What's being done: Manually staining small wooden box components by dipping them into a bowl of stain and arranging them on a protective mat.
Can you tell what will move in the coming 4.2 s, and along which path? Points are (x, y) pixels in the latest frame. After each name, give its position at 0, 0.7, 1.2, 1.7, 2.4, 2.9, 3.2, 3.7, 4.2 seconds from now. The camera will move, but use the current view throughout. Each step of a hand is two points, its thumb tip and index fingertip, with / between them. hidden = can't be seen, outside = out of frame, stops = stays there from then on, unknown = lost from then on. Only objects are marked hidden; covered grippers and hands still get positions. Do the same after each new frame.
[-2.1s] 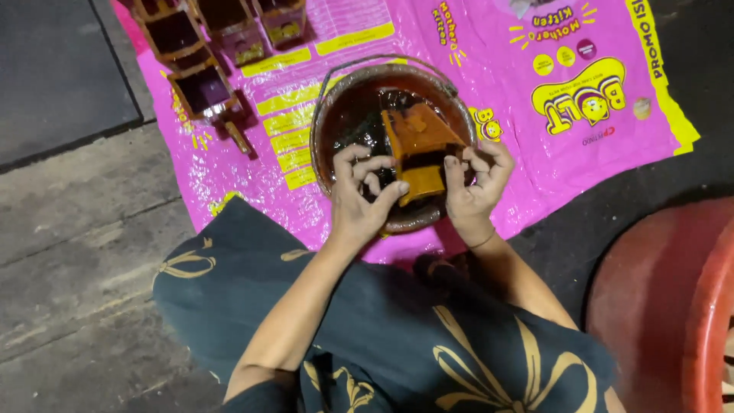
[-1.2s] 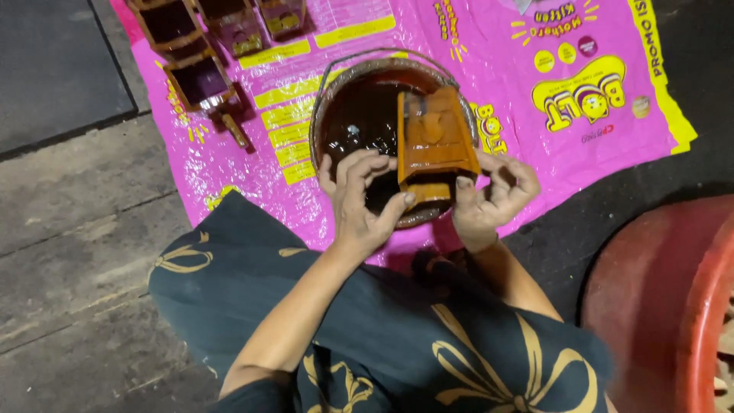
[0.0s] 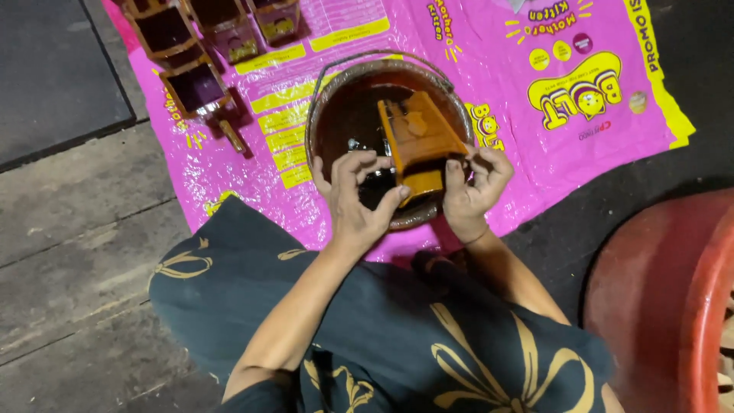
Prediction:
wooden box with handle: (421, 142) (417, 141) (420, 140) (412, 109) (247, 29) (252, 65) (252, 68) stops
left hand: (407, 188)/(375, 160) (406, 191)/(375, 162) (407, 192)/(375, 158) (345, 184)/(302, 136) (173, 178)/(158, 179) (178, 169)/(164, 170) (181, 168)/(167, 169) (186, 168)/(171, 169) (190, 168)/(175, 166)
right hand: (452, 156)/(484, 151) (449, 160)/(478, 151) (453, 158)/(481, 153) (474, 89)/(504, 73) (258, 0)/outside (261, 42)/(270, 32) (260, 45)/(271, 35) (259, 50)/(267, 38) (254, 50)/(265, 36)

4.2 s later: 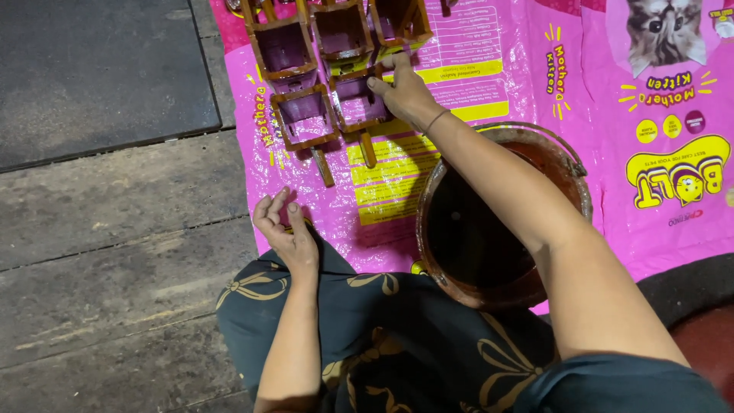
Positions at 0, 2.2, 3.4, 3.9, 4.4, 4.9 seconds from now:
wooden box with handle: hidden outside (544, 267) (502, 236) (494, 231) (488, 230)
left hand: (290, 207)/(271, 197) (581, 381)/(588, 323) (551, 324)/(517, 217) (380, 259)/(348, 246) (373, 251)/(351, 240) (381, 253)/(362, 242)
right hand: (370, 81)/(381, 65) outside (601, 309)/(613, 291) (534, 254)/(536, 247) (507, 243)/(508, 234) (503, 236)/(501, 230)

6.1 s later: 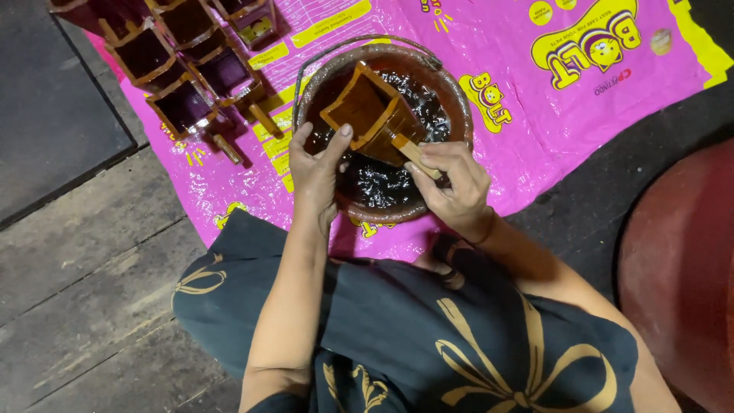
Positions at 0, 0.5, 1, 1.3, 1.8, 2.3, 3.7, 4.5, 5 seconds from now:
wooden box with handle: (369, 112) (384, 123) (392, 134) (391, 127) (411, 93) (402, 123) (386, 131) (399, 119) (401, 115)
left hand: (348, 125)/(312, 125) (370, 135)/(322, 126) (379, 146)/(336, 130) (382, 147)/(333, 132) (392, 147)/(324, 137) (390, 182)/(338, 161) (383, 181)/(340, 152) (228, 101)/(231, 112) (230, 112)/(229, 108)
right hand: (410, 163)/(422, 159) (437, 147)/(442, 140) (423, 140)/(431, 122) (422, 119)/(433, 97) (467, 103)/(485, 67) (441, 144)/(474, 120) (435, 139)/(456, 126) (435, 116)/(464, 95) (437, 111)/(464, 89)

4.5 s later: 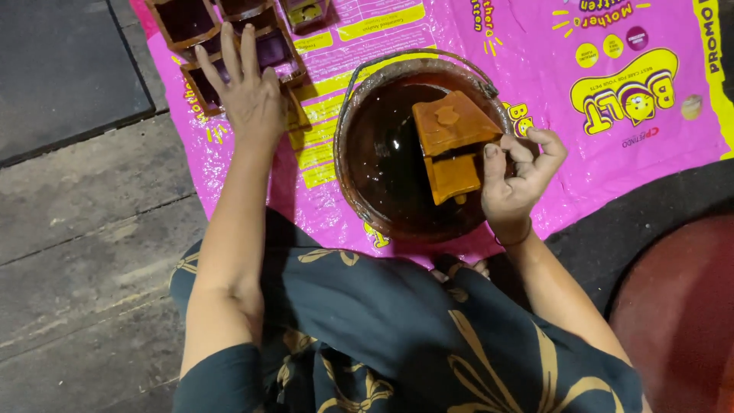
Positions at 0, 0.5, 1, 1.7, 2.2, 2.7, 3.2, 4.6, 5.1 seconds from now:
wooden box with handle: (454, 143) (457, 139) (458, 138) (453, 142) (452, 141) (448, 144) (440, 146) outside (326, 37)
left hand: (267, 84)/(268, 96) (267, 96)/(268, 92) (277, 98)/(273, 86) (442, 179)/(402, 141) (441, 181)/(400, 133) (438, 192)/(397, 156) (434, 201)/(395, 171) (362, 202)/(346, 174) (361, 202)/(342, 172)
right hand: (493, 148)/(528, 134) (494, 143)/(528, 127) (491, 140)/(525, 124) (489, 140)/(530, 130) (488, 147)/(527, 138) (483, 153)/(516, 142) (479, 160)/(508, 151) outside (339, 17)/(344, 3)

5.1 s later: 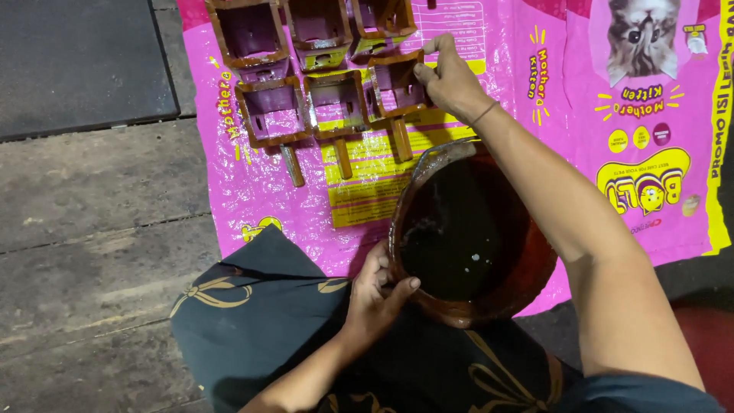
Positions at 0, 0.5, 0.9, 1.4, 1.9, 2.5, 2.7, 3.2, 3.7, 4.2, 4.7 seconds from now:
wooden box with handle: (399, 86) (395, 96) (398, 96) (395, 98) stops
left hand: (416, 279)/(392, 236) (417, 278)/(393, 237) (415, 279)/(394, 237) (413, 279)/(392, 239) (415, 280)/(397, 244) (414, 285)/(393, 244) (415, 285)/(394, 245) (415, 284)/(395, 244) (415, 282)/(394, 241) (414, 280)/(393, 241) (392, 272)/(375, 239)
right hand: (418, 68)/(426, 55) (413, 77)/(421, 64) (414, 80)/(422, 65) (412, 85)/(418, 68) (427, 66)/(431, 64) (390, 13)/outside (391, 15)/outside (396, 27)/(410, 2) (395, 27)/outside (390, 21)/outside (563, 158)/(595, 116)

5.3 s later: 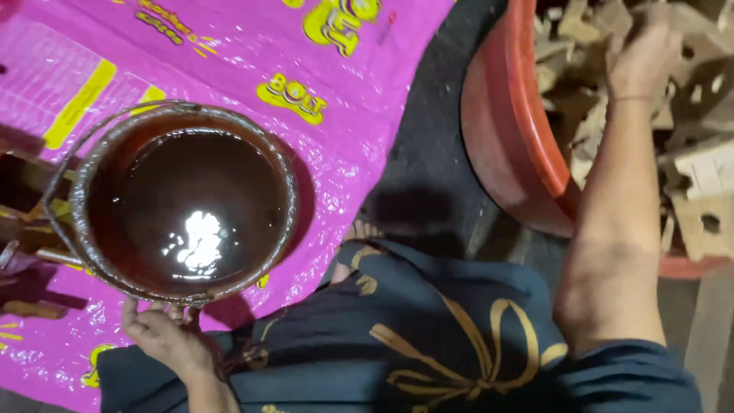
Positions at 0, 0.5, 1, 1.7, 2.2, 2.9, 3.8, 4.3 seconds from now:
wooden box with handle: hidden hidden (351, 172) (181, 257) (167, 217) (181, 206) (151, 200) (140, 196)
left hand: (139, 313)/(130, 297) (93, 346)/(53, 359) (310, 297)/(221, 220) (223, 281)/(108, 246) (131, 302)/(60, 314) (138, 297)/(99, 300) (118, 235)/(94, 239) (143, 226)/(115, 240)

